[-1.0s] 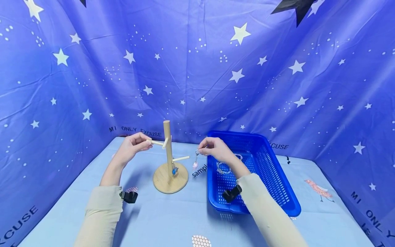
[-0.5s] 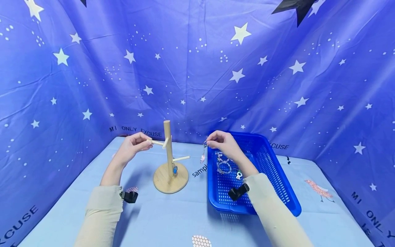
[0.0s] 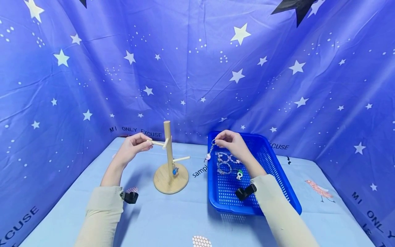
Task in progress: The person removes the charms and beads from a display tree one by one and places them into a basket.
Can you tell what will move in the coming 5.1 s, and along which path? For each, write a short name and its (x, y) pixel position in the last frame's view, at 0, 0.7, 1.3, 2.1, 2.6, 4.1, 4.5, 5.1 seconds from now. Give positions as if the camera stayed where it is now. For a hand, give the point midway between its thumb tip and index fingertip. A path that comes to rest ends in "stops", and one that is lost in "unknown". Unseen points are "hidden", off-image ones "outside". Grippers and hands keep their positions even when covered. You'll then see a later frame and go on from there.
pink and white charm keychain: (209, 156) (218, 153) (227, 157) (242, 164) (243, 168) (247, 168) (251, 169) (251, 169)
right hand: (218, 140) (232, 140) (242, 144) (251, 151) (254, 155) (258, 154) (258, 150) (255, 148)

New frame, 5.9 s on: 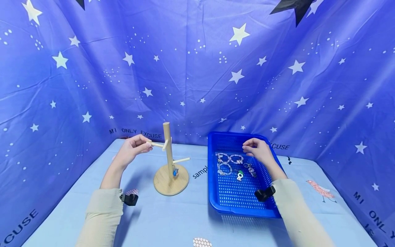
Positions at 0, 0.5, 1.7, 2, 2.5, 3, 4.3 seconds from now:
blue charm keychain: (175, 172) (175, 172) (175, 172) (175, 172) (175, 172) (175, 172) (184, 169)
right hand: (247, 146) (239, 145) (215, 145) (206, 147) (188, 154) (178, 160) (184, 162)

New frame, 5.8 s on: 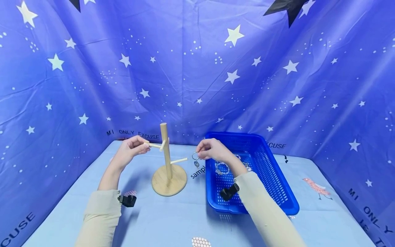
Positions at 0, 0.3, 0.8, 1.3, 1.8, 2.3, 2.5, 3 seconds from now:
blue charm keychain: (196, 163) (201, 163) (208, 161) (218, 164) (220, 176) (224, 187) (227, 187) (231, 189)
right hand: (200, 155) (205, 152) (217, 152) (223, 154) (226, 168) (231, 179) (234, 177) (246, 163)

